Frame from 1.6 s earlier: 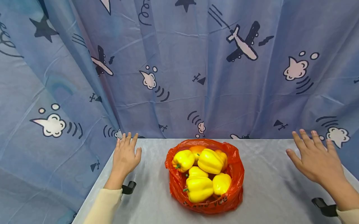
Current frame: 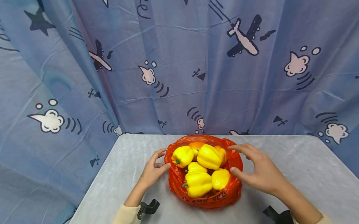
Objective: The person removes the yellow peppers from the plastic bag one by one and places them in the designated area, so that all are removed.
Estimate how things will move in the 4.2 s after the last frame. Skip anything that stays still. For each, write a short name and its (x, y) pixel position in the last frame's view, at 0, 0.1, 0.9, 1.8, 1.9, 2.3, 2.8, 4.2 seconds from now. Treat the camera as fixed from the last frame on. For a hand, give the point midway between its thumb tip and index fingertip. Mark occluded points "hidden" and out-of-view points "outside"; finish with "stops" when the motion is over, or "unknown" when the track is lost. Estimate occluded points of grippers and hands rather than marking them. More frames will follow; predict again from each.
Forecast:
yellow bell pepper: (198, 184) (198, 184) (198, 184) (197, 184) (197, 184) (198, 185) (199, 183) (229, 152)
right hand: (234, 158) (228, 161) (202, 177) (196, 185) (196, 186) (196, 186) (198, 182) (228, 149)

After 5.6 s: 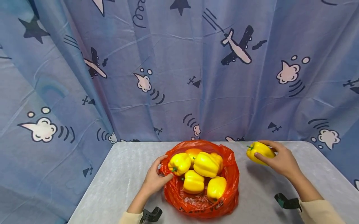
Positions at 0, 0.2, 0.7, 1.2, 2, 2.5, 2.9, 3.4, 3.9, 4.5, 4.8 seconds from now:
yellow bell pepper: (261, 153) (263, 156) (264, 161) (262, 161) (262, 166) (263, 169) stops
right hand: (262, 147) (263, 149) (263, 154) (262, 156) (260, 156) (260, 155) (255, 147) (236, 144) (217, 150) (207, 158) (206, 159)

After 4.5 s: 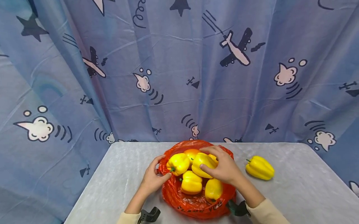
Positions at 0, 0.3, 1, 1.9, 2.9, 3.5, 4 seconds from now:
yellow bell pepper: (204, 165) (203, 165) (203, 165) (203, 165) (212, 158) (225, 146) (242, 145)
right hand: (205, 158) (205, 160) (204, 162) (205, 161) (213, 151) (228, 142) (244, 140)

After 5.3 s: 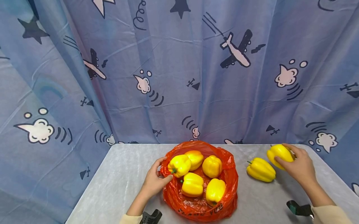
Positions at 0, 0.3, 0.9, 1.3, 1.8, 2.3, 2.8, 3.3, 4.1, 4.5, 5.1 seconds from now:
yellow bell pepper: (280, 157) (282, 162) (281, 164) stops
right hand: (284, 150) (287, 154) (286, 157) (286, 157) (284, 158) (279, 153) (268, 150) (253, 145) (218, 148) (201, 152) (189, 158)

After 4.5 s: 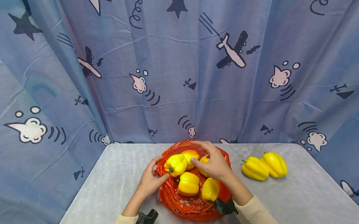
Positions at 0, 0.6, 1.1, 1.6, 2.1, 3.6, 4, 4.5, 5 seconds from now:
yellow bell pepper: (176, 165) (176, 165) (176, 165) (176, 165) (176, 165) (195, 157) (211, 153) (228, 152) (242, 157)
right hand: (197, 151) (185, 157) (182, 161) (181, 162) (182, 162) (203, 155) (219, 151) (237, 149) (249, 154)

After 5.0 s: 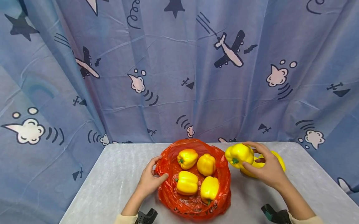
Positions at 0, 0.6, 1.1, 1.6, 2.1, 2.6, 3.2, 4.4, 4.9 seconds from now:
yellow bell pepper: (240, 156) (241, 166) (240, 170) (238, 173) stops
right hand: (247, 152) (246, 163) (242, 167) (240, 170) (239, 172) (239, 170) (240, 159) (207, 158) (192, 170)

